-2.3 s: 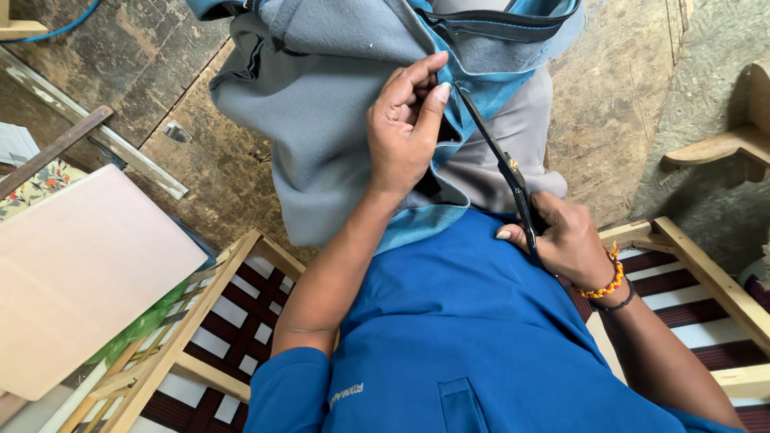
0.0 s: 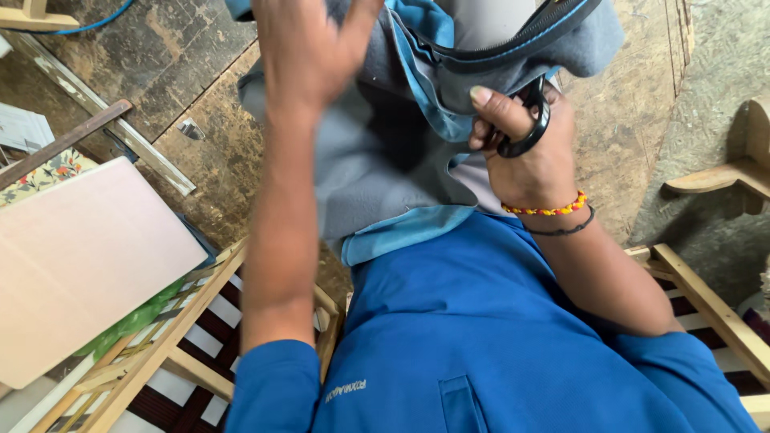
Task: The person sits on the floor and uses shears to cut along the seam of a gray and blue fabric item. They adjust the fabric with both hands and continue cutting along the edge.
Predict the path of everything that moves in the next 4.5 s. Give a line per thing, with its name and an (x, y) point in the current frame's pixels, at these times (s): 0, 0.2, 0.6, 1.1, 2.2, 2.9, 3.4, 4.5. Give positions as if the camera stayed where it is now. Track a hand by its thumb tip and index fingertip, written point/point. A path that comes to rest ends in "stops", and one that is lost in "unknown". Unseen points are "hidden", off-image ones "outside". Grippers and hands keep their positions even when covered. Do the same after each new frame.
black tailor's shears: (537, 96) (551, 68) (644, 57) (525, 84) (506, 53) (483, 49) (463, 114) (578, 232)
gray and blue zippered fabric cover: (403, 114) (403, 103) (388, 106) (392, 104) (390, 110) (383, 95) (374, 102) (375, 119)
left hand: (375, 5)/outside (373, 25)/outside (368, 193)/(379, 179) (361, 97)/(365, 91) (468, 133)/(467, 96) (430, 150)/(413, 140) (427, 159)/(422, 168) (428, 203)/(420, 189)
right hand: (485, 93)/(494, 95) (494, 101)/(500, 101) (563, 85)/(590, 99) (481, 113)/(494, 107) (475, 154)/(485, 141) (453, 160)/(468, 142) (447, 180)/(465, 162) (607, 287)/(634, 254)

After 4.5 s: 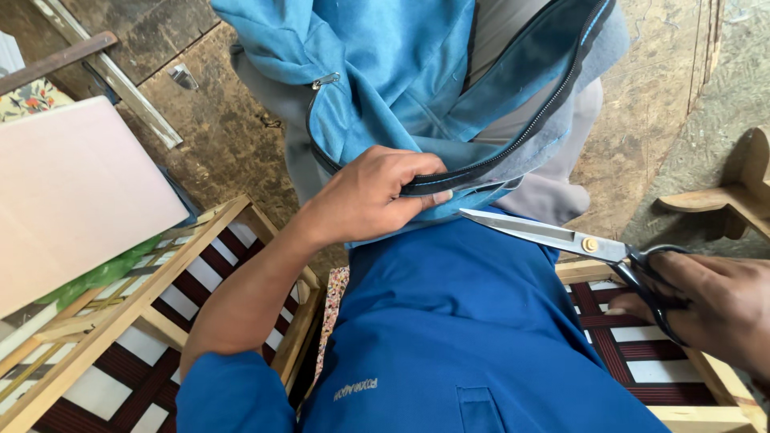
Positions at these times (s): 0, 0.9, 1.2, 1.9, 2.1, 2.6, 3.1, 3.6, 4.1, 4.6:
black tailor's shears: (590, 245) (583, 238) (583, 235) (657, 189) (719, 88) outside (666, 27) (721, 47) (608, 223) (552, 228)
gray and blue zippered fabric cover: (403, 96) (399, 102) (402, 101) (394, 81) (363, 72) (379, 41) (401, 43) (398, 47) (393, 29) (394, 30)
left hand: (448, 198)/(440, 182) (449, 208)/(447, 189) (443, 208)/(449, 194) (437, 140)/(443, 126) (263, 39)/(301, 57) (496, 113)/(493, 96) (480, 141)/(480, 138) (513, 169)/(500, 135) (514, 90)/(502, 56) (512, 93)/(496, 59)
right hand: (611, 306)/(644, 276) (616, 300)/(639, 260) (620, 296)/(642, 254) (620, 275)/(643, 237) (600, 216)/(626, 187) (566, 149)/(604, 119) (531, 149)/(562, 129) (552, 146)/(584, 132) (622, 337)/(586, 300) (588, 331)/(558, 307)

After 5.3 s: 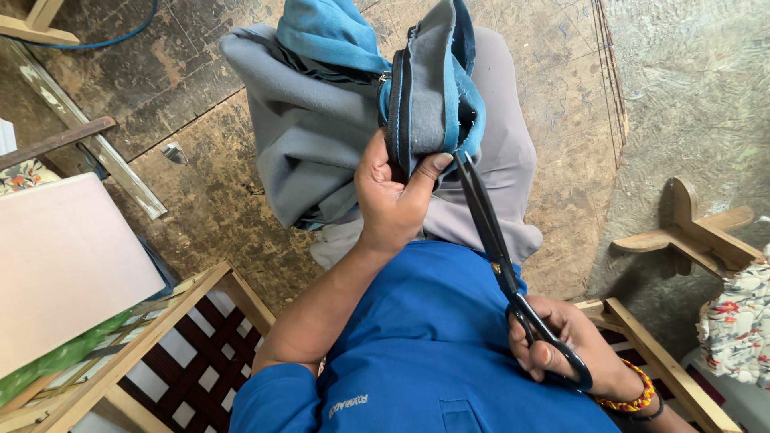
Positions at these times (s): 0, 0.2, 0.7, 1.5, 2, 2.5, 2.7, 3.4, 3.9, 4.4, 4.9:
black tailor's shears: (502, 267) (500, 268) (497, 266) (526, 87) (539, 133) (557, 263) (552, 256) (551, 238) (542, 236) (522, 187) (401, 125)
gray and blue zippered fabric cover: (359, 111) (358, 111) (354, 110) (359, 113) (365, 120) (365, 123) (361, 132) (354, 118) stops
left hand: (447, 156)/(430, 132) (444, 155)/(428, 131) (441, 157)/(425, 137) (447, 188)/(431, 171) (441, 190)/(413, 186) (441, 199)/(421, 178) (447, 211)/(432, 176) (454, 203)/(442, 173) (433, 193)/(426, 180) (427, 208)/(425, 185) (421, 201)/(426, 185)
right hand: (543, 353)/(521, 341) (542, 353)/(520, 342) (539, 350)/(520, 341) (464, 169)/(477, 163) (479, 206)/(494, 200) (555, 325)/(596, 298) (562, 319)/(597, 288) (576, 295)/(610, 273) (564, 291)/(582, 262) (520, 248)/(549, 229) (420, 182)/(441, 163)

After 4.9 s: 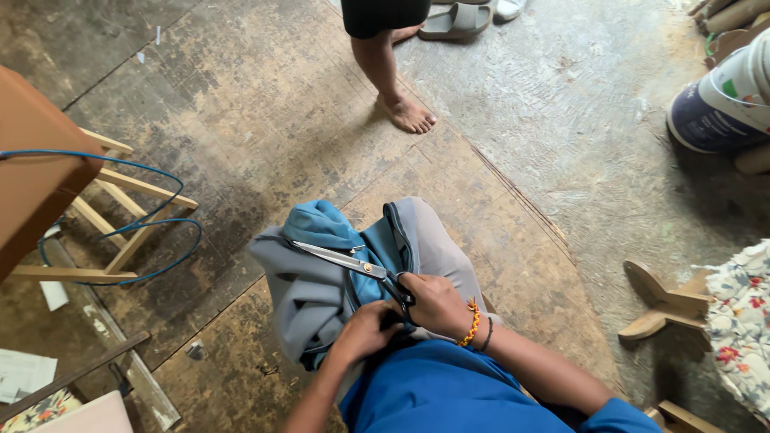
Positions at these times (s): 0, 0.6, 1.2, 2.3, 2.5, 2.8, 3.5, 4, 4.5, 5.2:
black tailor's shears: (368, 268) (341, 300) (379, 251) (398, 266) (391, 266) (396, 271) (398, 265) (394, 266) stops
gray and blue zippered fabric cover: (337, 277) (331, 270) (325, 274) (332, 274) (330, 288) (347, 310) (354, 319) (357, 321) (354, 320) (346, 316)
folded banknote: hidden (587, 126) (587, 126) (409, 347) (379, 370) (356, 399) hidden hidden hidden hidden
left hand: (402, 326)/(402, 311) (351, 376)/(347, 365) (454, 256)/(455, 249) (384, 370)/(397, 355) (363, 390)/(376, 377) (355, 419)/(363, 406) (344, 429)/(334, 411) (349, 432)/(353, 417) (333, 431)/(332, 390) (319, 399)/(310, 398)
right hand: (393, 306)/(404, 287) (383, 352)/(387, 326) (392, 305)/(397, 305) (394, 308)/(407, 311) (395, 312)/(407, 310) (400, 313)/(410, 308) (409, 307)/(419, 304) (409, 307)/(417, 303) (410, 312)/(418, 307) (404, 313)/(412, 310)

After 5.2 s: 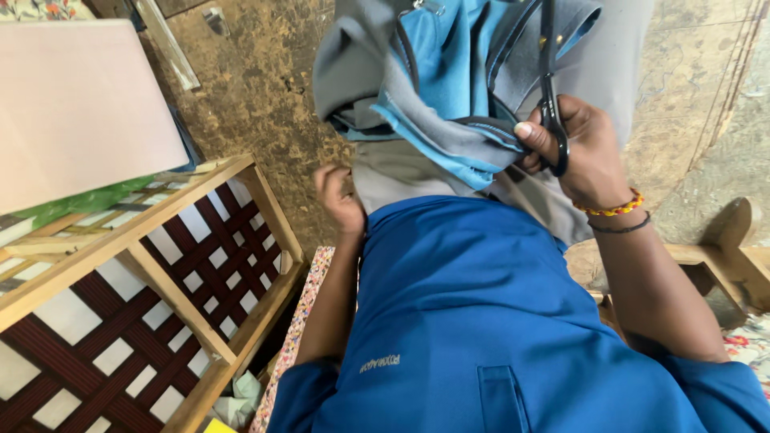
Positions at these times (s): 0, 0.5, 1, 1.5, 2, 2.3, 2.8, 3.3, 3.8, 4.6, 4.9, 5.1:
black tailor's shears: (547, 48) (549, 61) (646, 18) (608, 209) (538, 199) (542, 198) (540, 194) (541, 194) (745, 13) (684, 7) (672, 8) (624, 31)
gray and blue zippered fabric cover: (439, 84) (436, 93) (451, 57) (486, 3) (498, 2) (498, 4) (496, 6) (495, 6) (489, 12) (464, 18) (460, 24) (450, 17)
left hand: (360, 159)/(351, 155) (394, 197)/(379, 180) (456, 157)/(439, 134) (537, 91)/(547, 31) (546, 85)/(570, 13) (548, 82)/(573, 9) (546, 85)/(569, 10) (545, 83)/(570, 14) (534, 118)/(547, 67) (515, 126)/(502, 127) (487, 97)/(482, 99) (474, 54)/(474, 62)
right hand: (521, 128)/(532, 129) (514, 159)/(527, 130) (550, 107)/(581, 102) (561, 286)/(567, 271) (521, 280)/(530, 268) (525, 277)/(534, 267) (523, 275)/(534, 265) (520, 269)/(535, 265) (584, 123)/(652, 99) (551, 130)/(595, 104) (539, 136)/(583, 112) (511, 150)/(550, 130)

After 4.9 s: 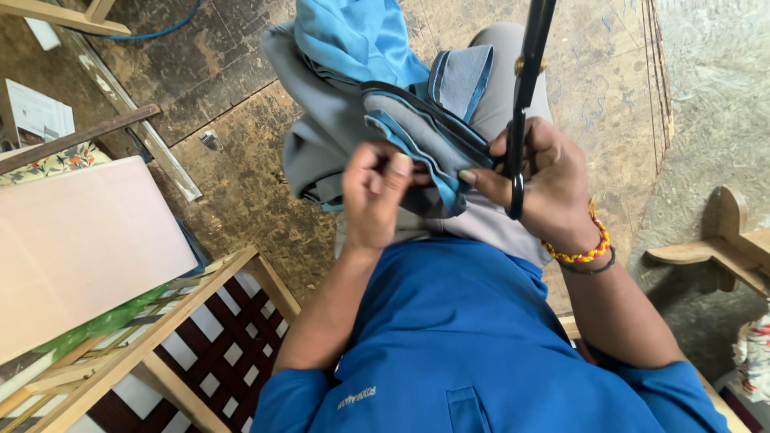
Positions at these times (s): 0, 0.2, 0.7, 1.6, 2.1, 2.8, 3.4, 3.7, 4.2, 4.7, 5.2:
black tailor's shears: (529, 70) (503, 91) (571, 96) (595, 140) (498, 202) (507, 203) (507, 201) (508, 201) (579, 107) (545, 8) (490, 28)
gray and blue zippered fabric cover: (379, 114) (370, 111) (386, 111) (391, 91) (390, 85) (389, 86) (389, 86) (388, 86) (393, 83) (385, 83) (362, 86)
left hand: (414, 161)/(413, 163) (394, 133)/(398, 138) (471, 177)/(453, 160) (468, 107)/(469, 117) (463, 109)/(464, 109) (472, 121)/(460, 96) (478, 121)/(463, 99) (477, 121)/(465, 100) (469, 118)/(463, 109) (447, 119)/(443, 114) (444, 92)/(431, 107)
right hand: (469, 180)/(498, 154) (451, 196)/(477, 173) (498, 173)/(517, 162) (528, 216)/(549, 210) (484, 271)/(503, 260) (497, 273)/(516, 259) (497, 268)/(519, 259) (497, 265)/(522, 258) (507, 181)/(538, 170) (497, 95)/(530, 94) (463, 126)/(491, 118)

